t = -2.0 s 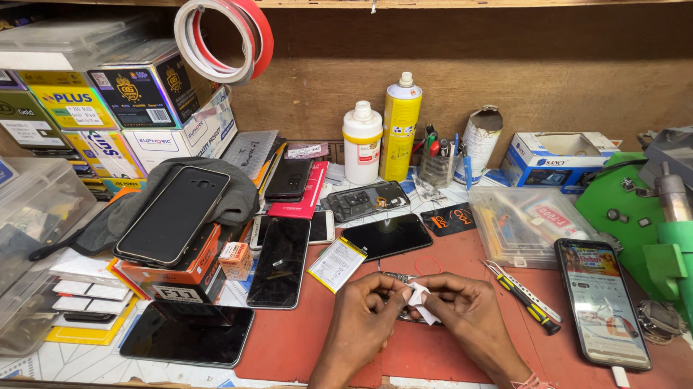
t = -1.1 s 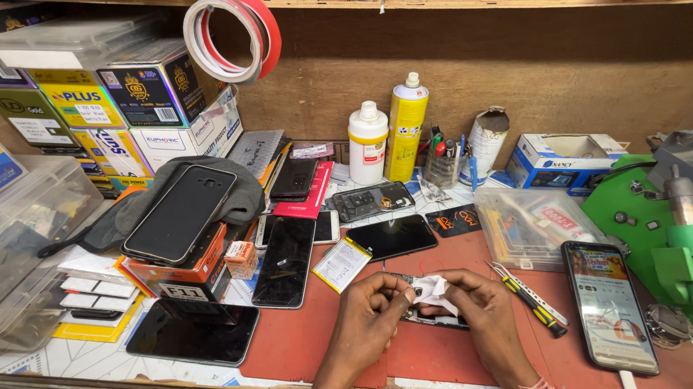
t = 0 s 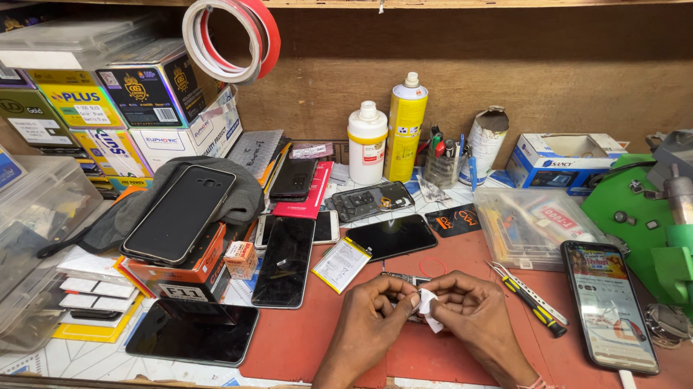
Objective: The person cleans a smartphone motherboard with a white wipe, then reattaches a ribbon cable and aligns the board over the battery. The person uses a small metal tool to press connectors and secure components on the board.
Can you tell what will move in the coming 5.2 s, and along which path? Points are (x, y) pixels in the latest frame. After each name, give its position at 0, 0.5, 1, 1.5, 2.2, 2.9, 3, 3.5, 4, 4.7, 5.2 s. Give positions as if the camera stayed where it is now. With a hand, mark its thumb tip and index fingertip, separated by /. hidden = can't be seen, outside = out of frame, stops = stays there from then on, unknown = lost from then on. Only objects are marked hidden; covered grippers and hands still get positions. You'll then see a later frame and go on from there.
white wipe: (429, 308) (427, 305) (425, 304) (425, 299) (457, 279) (460, 272) (459, 272) (412, 286) (437, 261) (441, 253) (426, 255)
black and yellow screwdriver: (534, 307) (534, 307) (534, 307) (534, 307) (534, 307) (532, 321) (532, 323) (526, 312) stops
left hand: (416, 300)/(414, 297) (416, 298)/(416, 297) (416, 300)/(416, 297) (412, 294)/(411, 295) (379, 271)/(382, 275) (387, 278)/(389, 281) (389, 279)/(390, 280) (401, 291)/(400, 288) (388, 282)/(390, 280) (382, 291)/(377, 291) (377, 283)/(377, 284)
right hand: (432, 304)/(426, 289) (431, 299)/(425, 288) (430, 300)/(425, 289) (430, 297)/(422, 283) (460, 289)/(447, 259) (454, 283)/(468, 259) (453, 280)/(473, 264) (416, 298)/(417, 284) (452, 279)/(451, 261) (423, 296)/(423, 276) (439, 280)/(434, 264)

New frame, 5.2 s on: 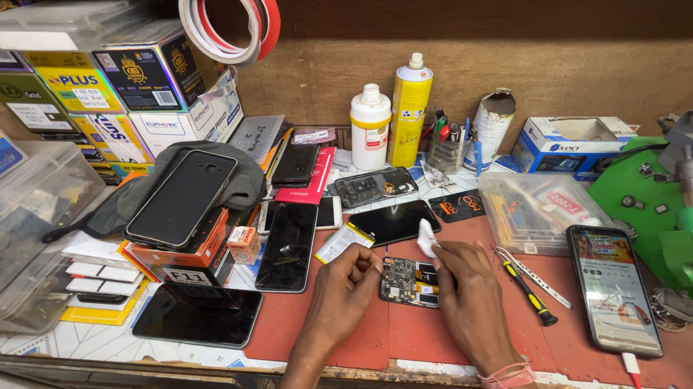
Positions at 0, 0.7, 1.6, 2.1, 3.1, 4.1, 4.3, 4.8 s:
white wipe: (427, 239) (389, 287) (389, 286) (440, 262) (441, 282) (433, 290) (432, 292) (496, 274)
right hand: (439, 263)/(434, 247) (406, 304)/(397, 290) (406, 306)/(397, 291) (439, 271)/(433, 263) (412, 278)/(428, 273) (403, 286)/(424, 284) (410, 282)/(421, 281) (489, 246)/(486, 251)

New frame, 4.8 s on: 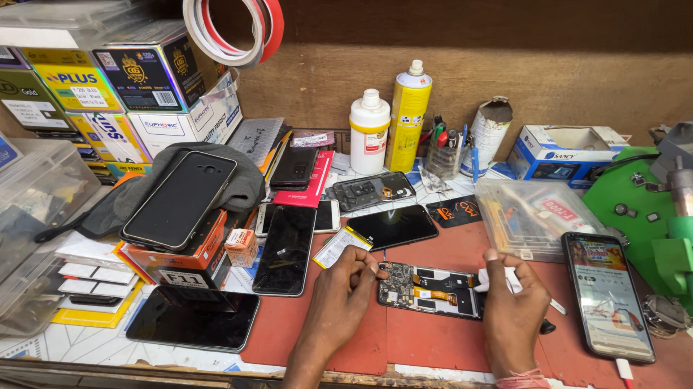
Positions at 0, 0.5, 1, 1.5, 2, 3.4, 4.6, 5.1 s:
white wipe: (498, 280) (451, 259) (389, 279) (388, 287) (415, 262) (469, 248) stops
left hand: (373, 264)/(370, 268) (373, 264)/(370, 269) (372, 264)/(369, 268) (372, 264)/(369, 267) (373, 265)/(370, 269) (387, 288)/(385, 286) (379, 290)/(384, 284) (378, 290)/(382, 286)
right hand: (492, 252)/(488, 257) (473, 270)/(458, 237) (404, 303)/(397, 283) (408, 306)/(395, 295) (438, 281)/(427, 264) (417, 294)/(417, 283) (404, 311)/(400, 288) (401, 313)/(391, 283)

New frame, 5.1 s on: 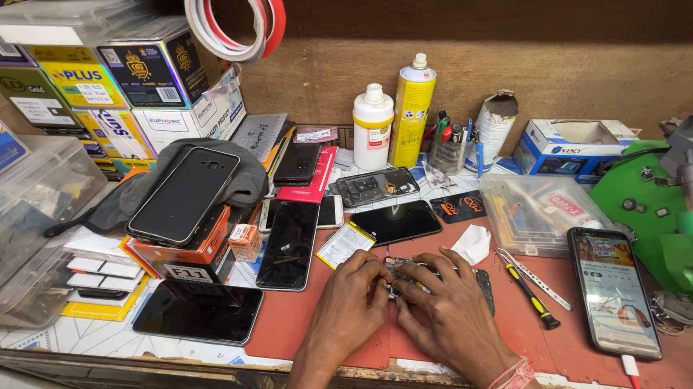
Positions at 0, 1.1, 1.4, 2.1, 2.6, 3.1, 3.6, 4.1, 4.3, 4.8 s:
left hand: (380, 284)/(385, 281) (394, 284)/(388, 247) (394, 289)/(396, 257) (393, 289)/(394, 249) (391, 289)/(390, 243) (392, 291)/(391, 246) (391, 291)/(392, 248) (389, 287)/(390, 240) (394, 293)/(395, 248) (383, 279)/(390, 244)
right hand: (404, 307)/(394, 278) (410, 315)/(413, 249) stops

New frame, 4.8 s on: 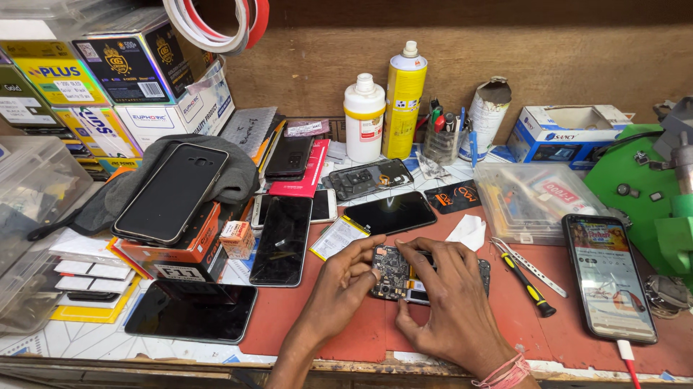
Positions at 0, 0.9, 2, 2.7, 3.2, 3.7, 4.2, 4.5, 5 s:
opened smartphone with exposed motherboard: (423, 277) (413, 275) (412, 283) (411, 285) (418, 280) (420, 280) (430, 260) (439, 250) (456, 261)
white phone battery with yellow edges: (339, 239) (339, 239) (339, 239) (339, 239) (354, 232) (354, 233) (347, 243) (355, 243) (388, 249)
left hand: (377, 274)/(384, 238) (385, 297)/(382, 231) (378, 284)/(383, 237) (358, 271)/(374, 237) (354, 258)/(342, 219) (357, 259)/(331, 219) (358, 254)/(340, 225) (351, 249)/(340, 233) (385, 253)/(394, 244)
right hand: (403, 307)/(404, 244) (396, 301)/(415, 235) (396, 309)/(404, 240) (428, 297)/(421, 243) (441, 279)/(434, 237) (415, 309)/(404, 246) (422, 282)/(442, 225) (422, 267)/(454, 218) (479, 240)/(469, 221)

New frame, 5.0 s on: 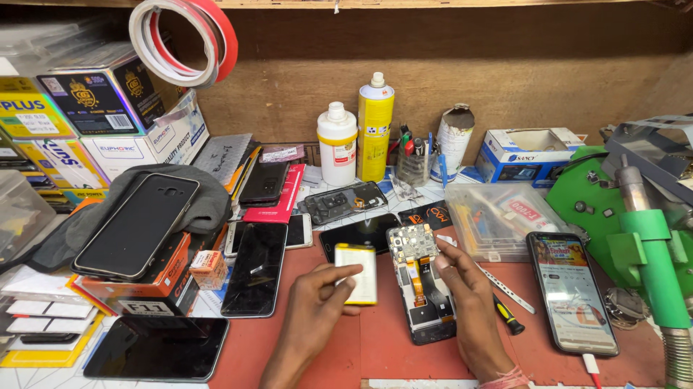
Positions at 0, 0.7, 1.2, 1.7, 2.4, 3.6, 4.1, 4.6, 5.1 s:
opened smartphone with exposed motherboard: (422, 283) (412, 293) (406, 292) (399, 289) (401, 289) (406, 297) (406, 294) (409, 289) (408, 286)
white phone battery with yellow edges: (356, 274) (381, 284) (380, 282) (381, 278) (379, 276) (355, 263) (394, 278) (406, 289) (405, 291)
left hand: (353, 279)/(362, 269) (402, 285)/(399, 287) (395, 277)/(395, 284) (382, 265)/(383, 284) (392, 281)/(385, 276) (353, 262)/(350, 243) (388, 279)/(374, 245) (397, 287)/(385, 253) (388, 279)/(389, 259)
right hand: (442, 261)/(433, 243) (431, 263)/(418, 255) (410, 283)/(411, 262) (426, 279)/(426, 275) (408, 285)/(422, 281) (423, 302)/(405, 265) (428, 305)/(408, 254) (433, 307)/(427, 237) (433, 306)/(429, 237)

